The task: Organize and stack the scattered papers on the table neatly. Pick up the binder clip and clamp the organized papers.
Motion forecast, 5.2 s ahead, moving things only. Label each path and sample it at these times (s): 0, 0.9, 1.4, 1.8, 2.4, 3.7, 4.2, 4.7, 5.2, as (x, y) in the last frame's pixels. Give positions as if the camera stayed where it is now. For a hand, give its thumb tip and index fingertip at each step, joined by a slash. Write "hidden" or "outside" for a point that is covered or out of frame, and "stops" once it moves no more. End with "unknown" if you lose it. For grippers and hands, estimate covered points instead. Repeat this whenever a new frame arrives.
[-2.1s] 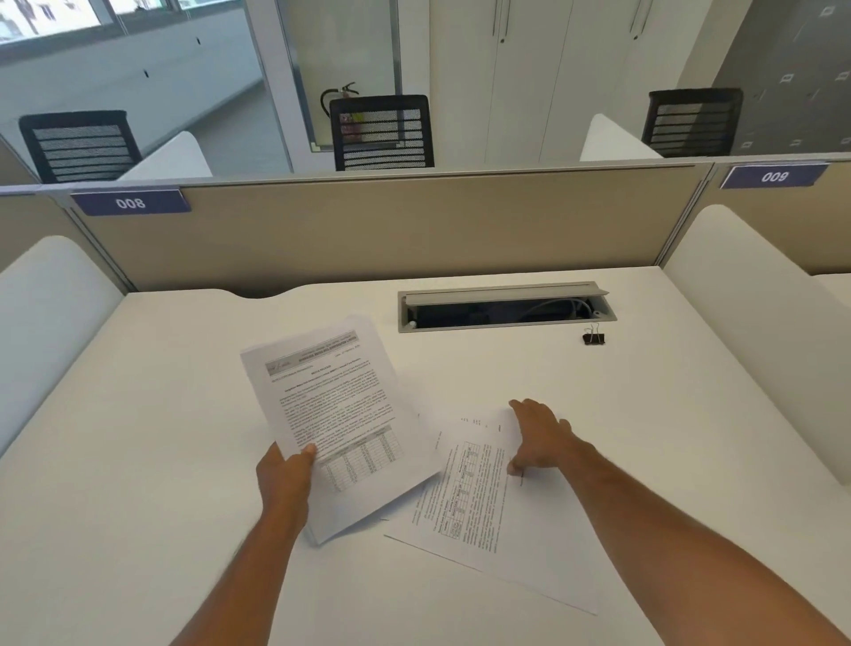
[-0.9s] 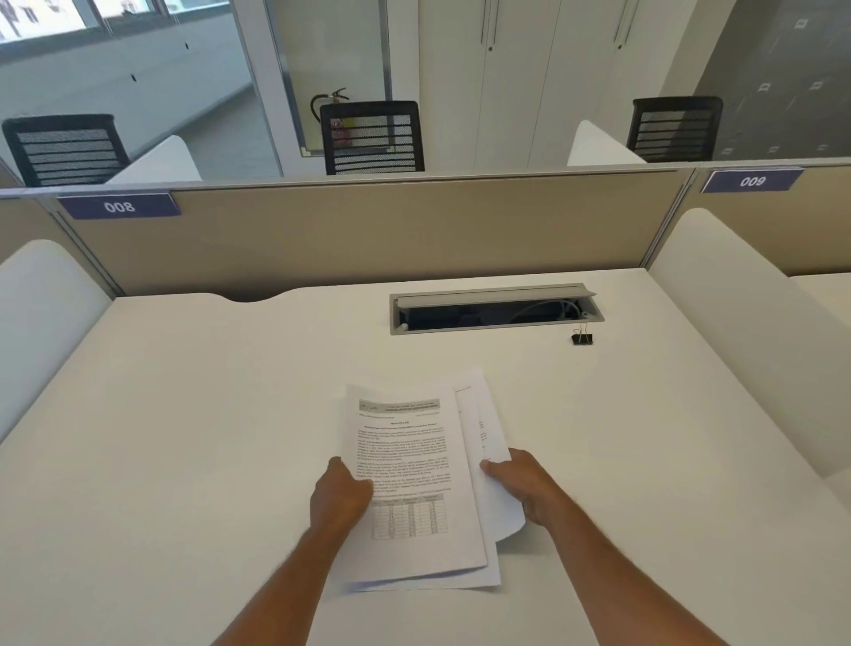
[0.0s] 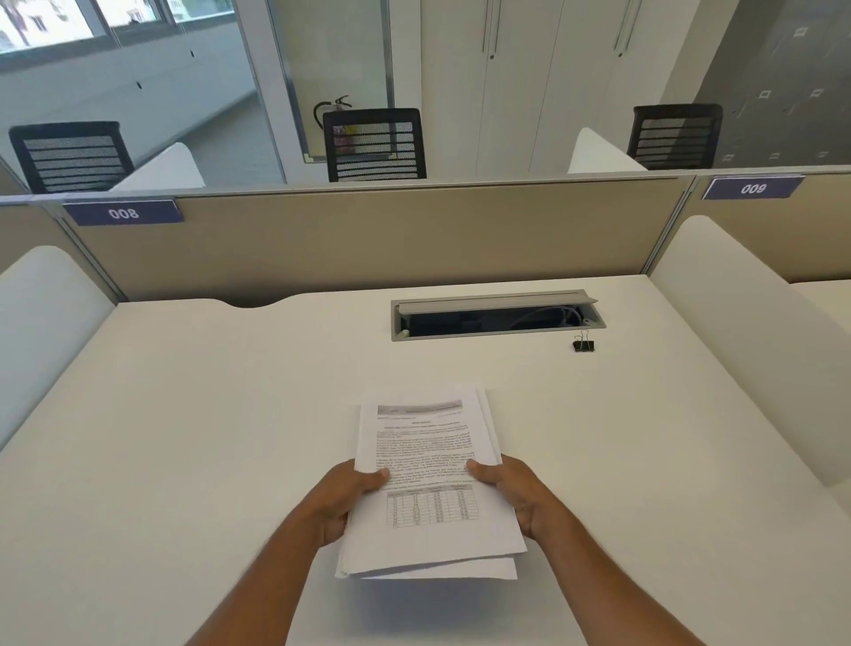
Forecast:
stack of printed papers: (428, 482) (414, 383) (418, 404) (419, 405) (419, 406) (415, 413) (427, 412) stops
left hand: (390, 480)/(395, 471) (370, 422)/(360, 393) (385, 438)/(362, 408) (379, 421)/(351, 393) (379, 416)/(356, 388) (337, 399)/(341, 391) (361, 447)/(355, 428) (355, 397)/(333, 397) (363, 401)/(332, 393)
right hand: (464, 471)/(457, 466) (473, 405)/(467, 384) (456, 417)/(465, 387) (461, 399)/(469, 369) (459, 410)/(467, 377) (487, 394)/(482, 386) (490, 432)/(487, 419) (493, 444)/(489, 435) (491, 444)/(488, 432)

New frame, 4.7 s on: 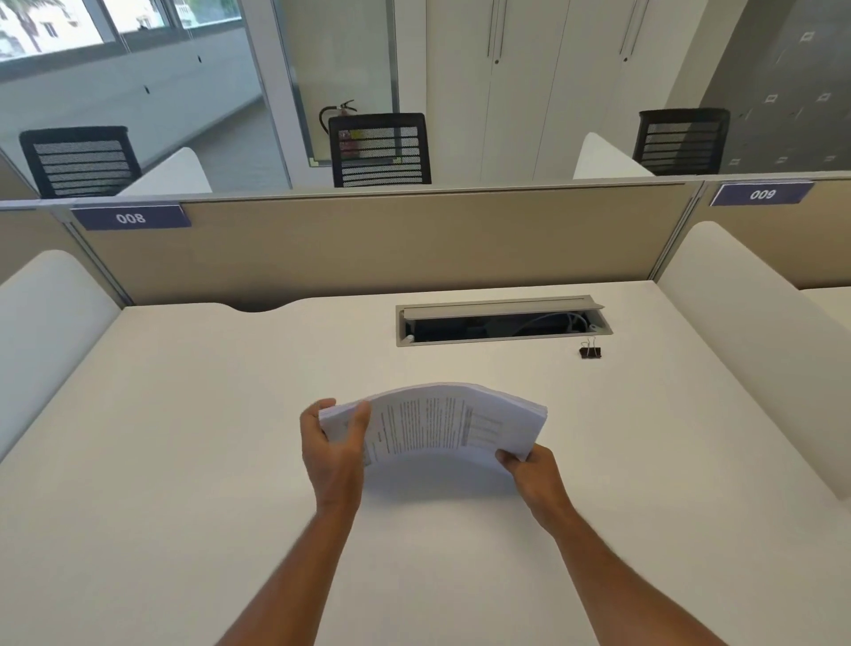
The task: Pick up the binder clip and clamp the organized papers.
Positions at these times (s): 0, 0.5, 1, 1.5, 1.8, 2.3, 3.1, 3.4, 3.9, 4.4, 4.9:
stack of printed papers: (432, 421) (433, 419) (431, 424) (408, 411) (403, 406) (430, 396) (428, 412) (428, 412) (430, 410) (426, 425) (437, 454)
left hand: (360, 405)/(338, 405) (369, 409)/(337, 401) (353, 446)/(351, 448) (384, 429)/(373, 411) (366, 416)/(363, 395) (381, 403)/(388, 398) (355, 344)/(363, 374) (365, 353)/(367, 367) (368, 431)/(377, 416) (375, 439)/(381, 419) (369, 394)/(382, 394)
right hand: (499, 453)/(495, 444) (497, 453)/(494, 441) (500, 450)/(494, 437) (456, 475)/(456, 454) (490, 432)/(498, 417) (480, 403)/(474, 388) (474, 429)/(467, 408) (475, 429)/(467, 407) (471, 428)/(464, 410) (485, 428)/(473, 412) (498, 456)/(483, 441)

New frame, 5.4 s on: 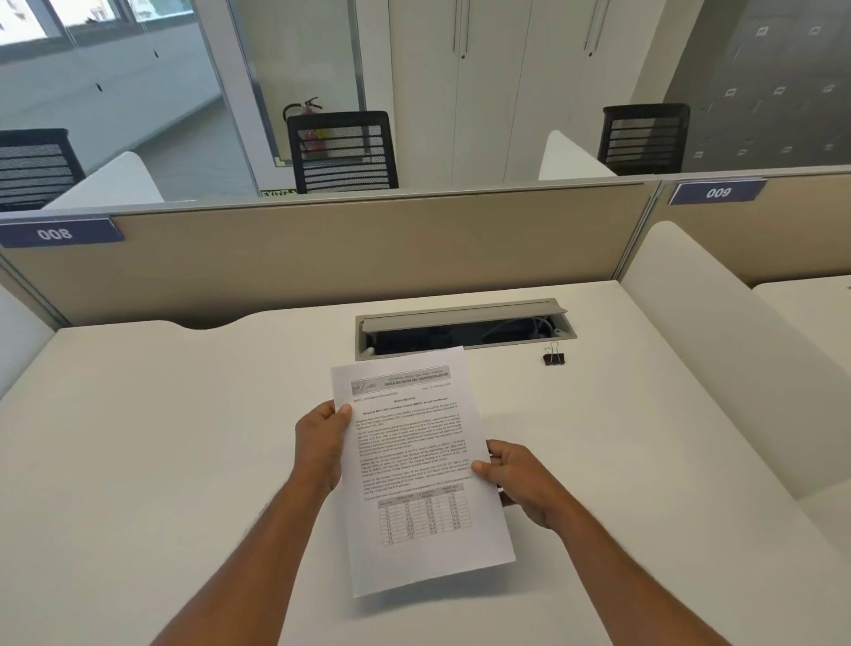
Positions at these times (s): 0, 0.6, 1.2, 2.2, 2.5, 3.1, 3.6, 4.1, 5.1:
stack of printed papers: (415, 466) (418, 465) (414, 464) (397, 531) (387, 540) (383, 540) (384, 535) (380, 510) (376, 451)
black binder clip: (553, 357) (549, 372) (546, 385) (448, 428) (379, 417) (355, 420) (354, 423) (330, 408) (296, 369)
left hand: (349, 409)/(360, 407) (361, 409)/(372, 408) (355, 413)/(365, 410) (340, 462)/(342, 434) (338, 464)/(338, 430) (331, 467)/(338, 426) (332, 461)/(342, 419) (312, 451)/(316, 414) (328, 480)/(330, 460)
right hand: (474, 462)/(462, 453) (553, 356)/(546, 340) (552, 374)/(548, 366) (456, 423)/(458, 398) (397, 419)/(388, 382) (375, 416)/(359, 391) (366, 418)/(354, 387) (411, 430)/(407, 378) (430, 450)/(420, 435)

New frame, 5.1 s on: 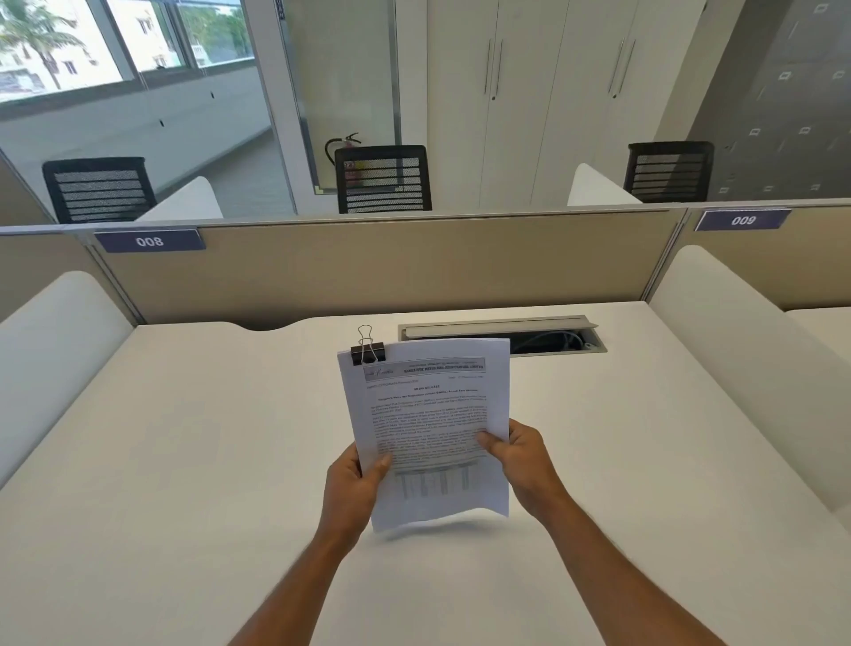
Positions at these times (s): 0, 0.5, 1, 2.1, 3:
stack of printed papers: (429, 432) (409, 416) (391, 452) (347, 385) (348, 351)
black binder clip: (367, 353) (347, 322) (295, 379) (314, 323) (322, 304)
left hand: (387, 455)/(389, 438) (359, 425)/(360, 414) (321, 387)/(311, 369) (301, 430)/(302, 411) (306, 413)/(306, 406)
right hand: (479, 433)/(469, 420) (468, 459)/(453, 442) (488, 482)/(466, 451) (393, 418)/(385, 407) (392, 400)/(386, 393)

